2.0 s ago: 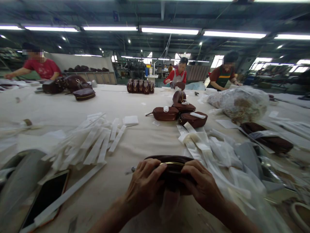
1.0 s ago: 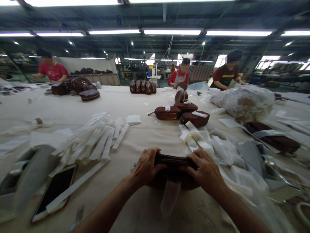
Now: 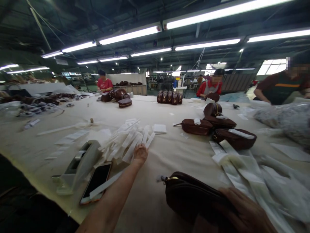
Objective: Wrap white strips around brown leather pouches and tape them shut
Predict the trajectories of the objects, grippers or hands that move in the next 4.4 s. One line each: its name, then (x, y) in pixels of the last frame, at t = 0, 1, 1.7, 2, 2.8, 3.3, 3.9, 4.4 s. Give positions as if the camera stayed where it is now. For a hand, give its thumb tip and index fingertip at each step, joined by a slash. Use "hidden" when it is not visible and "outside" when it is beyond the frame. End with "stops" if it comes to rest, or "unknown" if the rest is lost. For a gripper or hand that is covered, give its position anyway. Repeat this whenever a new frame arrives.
brown leather pouch: (196, 199) (208, 205) (205, 205) (206, 207) (214, 206) (204, 202) (203, 199) (203, 197)
folded white paper strip: (149, 141) (216, 175) (206, 187) (207, 190) (217, 193) (197, 184) stops
left hand: (148, 149)/(147, 147) (190, 175)/(194, 173) (189, 176)/(192, 181) (193, 188)/(194, 186) unknown
right hand: (218, 205)/(217, 198) (219, 203)/(264, 180) (219, 208)/(221, 187) (221, 209)/(222, 189) (223, 215)/(222, 193) outside (261, 179)/(272, 190) unknown

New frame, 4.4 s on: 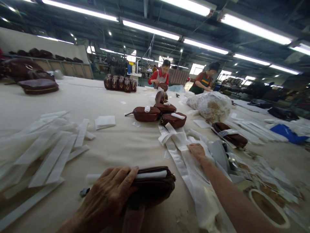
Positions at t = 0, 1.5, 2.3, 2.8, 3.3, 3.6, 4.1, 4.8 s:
brown leather pouch: (140, 188) (138, 196) (138, 196) (133, 198) (133, 202) (135, 208) (135, 207) (133, 209)
folded white paper strip: (136, 176) hidden (137, 183) hidden hidden hidden hidden hidden
translucent white wrapping strip: hidden (140, 175) (136, 188) (111, 169) (131, 175) (134, 175) (137, 175) (135, 187)
left hand: (133, 183)/(139, 169) (131, 191)/(134, 169) (127, 188)/(135, 176) (116, 175)/(125, 162) (126, 176)/(126, 179) (126, 177)/(127, 180) (131, 178)/(130, 181) (129, 179)/(130, 173)

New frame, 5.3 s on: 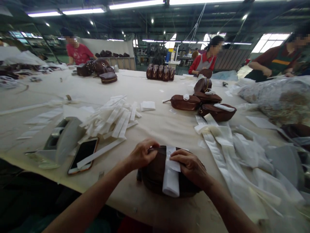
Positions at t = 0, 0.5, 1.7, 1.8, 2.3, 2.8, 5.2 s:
translucent white wrapping strip: (172, 159) (173, 161) (172, 160) (173, 160) (172, 161) (173, 161) (178, 163)
left hand: (156, 154)/(161, 151) (171, 189)/(179, 185) (168, 187)/(175, 184) (169, 188)/(175, 187) (176, 206)/(176, 194) (168, 195)/(177, 189) (168, 189)/(177, 191)
right hand: (178, 162)/(168, 161) (181, 163)/(169, 161) (184, 192)/(169, 180) (188, 194)/(171, 181) (180, 200)/(176, 185) (184, 193)/(174, 186) unknown

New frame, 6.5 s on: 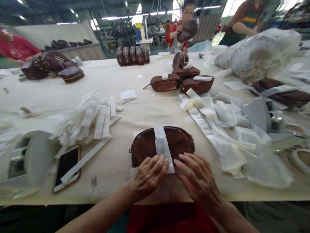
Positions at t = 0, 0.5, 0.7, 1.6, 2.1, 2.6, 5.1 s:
left hand: (162, 172)/(169, 163) (162, 172)/(168, 167) (163, 171)/(166, 169) (164, 169)/(168, 167) (164, 171)/(166, 171) (159, 175)/(163, 175) unknown
right hand: (183, 173)/(176, 165) (175, 163)/(167, 159) (176, 166)/(168, 161) (181, 195)/(170, 194) (173, 167)/(164, 168) (168, 152)/(166, 157) (303, 115)/(292, 121)

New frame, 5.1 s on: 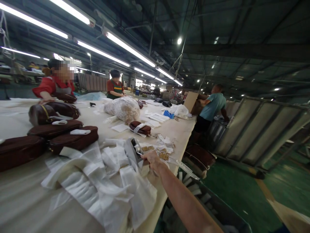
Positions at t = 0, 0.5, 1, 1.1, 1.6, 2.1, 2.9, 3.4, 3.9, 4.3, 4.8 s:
piece of clear tape: (141, 155) (147, 168) (136, 181) (119, 208) hidden outside hidden hidden hidden hidden hidden
right hand: (142, 147)/(141, 151) (149, 166)/(151, 168) (139, 188)/(141, 188) (118, 220)/(121, 216) unknown

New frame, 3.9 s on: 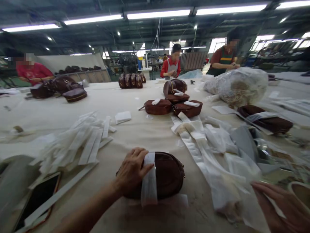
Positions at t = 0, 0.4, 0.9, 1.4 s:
brown leather pouch: (151, 175) (150, 176) (157, 187) (158, 193)
translucent white wrapping strip: (149, 176) (150, 179) (152, 177) (152, 191)
left hand: (151, 163)/(149, 154) (157, 155)/(148, 160) (159, 181)/(147, 176) (138, 190)/(131, 161)
right hand: (256, 196)/(252, 189) (171, 157)/(172, 152) (173, 183)/(174, 168) (180, 195)/(181, 176)

